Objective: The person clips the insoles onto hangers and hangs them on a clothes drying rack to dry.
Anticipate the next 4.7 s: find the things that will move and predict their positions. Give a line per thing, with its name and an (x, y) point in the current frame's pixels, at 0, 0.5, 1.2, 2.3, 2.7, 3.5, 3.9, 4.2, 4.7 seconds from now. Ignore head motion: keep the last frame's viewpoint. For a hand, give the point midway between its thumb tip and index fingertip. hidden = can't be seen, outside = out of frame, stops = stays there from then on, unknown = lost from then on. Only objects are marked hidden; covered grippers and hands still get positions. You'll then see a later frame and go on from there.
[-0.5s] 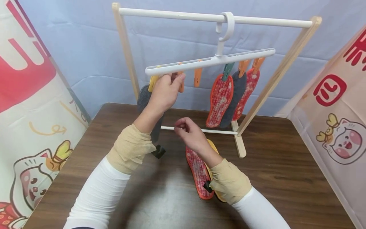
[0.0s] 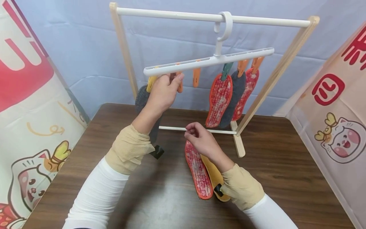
yellow fleece insole: (215, 176) (215, 176) (215, 176) (215, 176) (215, 176) (215, 176) (213, 166) stops
right hand: (190, 131) (196, 135) (208, 149) (219, 163) (219, 166) (220, 173) (219, 172) (220, 171) (219, 168)

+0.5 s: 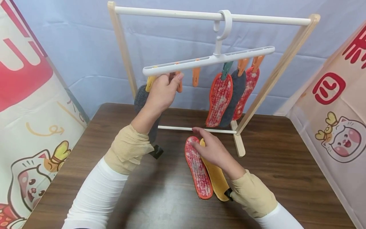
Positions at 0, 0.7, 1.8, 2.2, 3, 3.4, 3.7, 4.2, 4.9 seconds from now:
yellow fleece insole: (216, 174) (216, 174) (216, 174) (216, 174) (216, 174) (214, 166) (214, 166) (213, 165) (217, 162)
right hand: (196, 135) (208, 148) (219, 162) (219, 166) (220, 173) (220, 172) (220, 171) (219, 168) (218, 158)

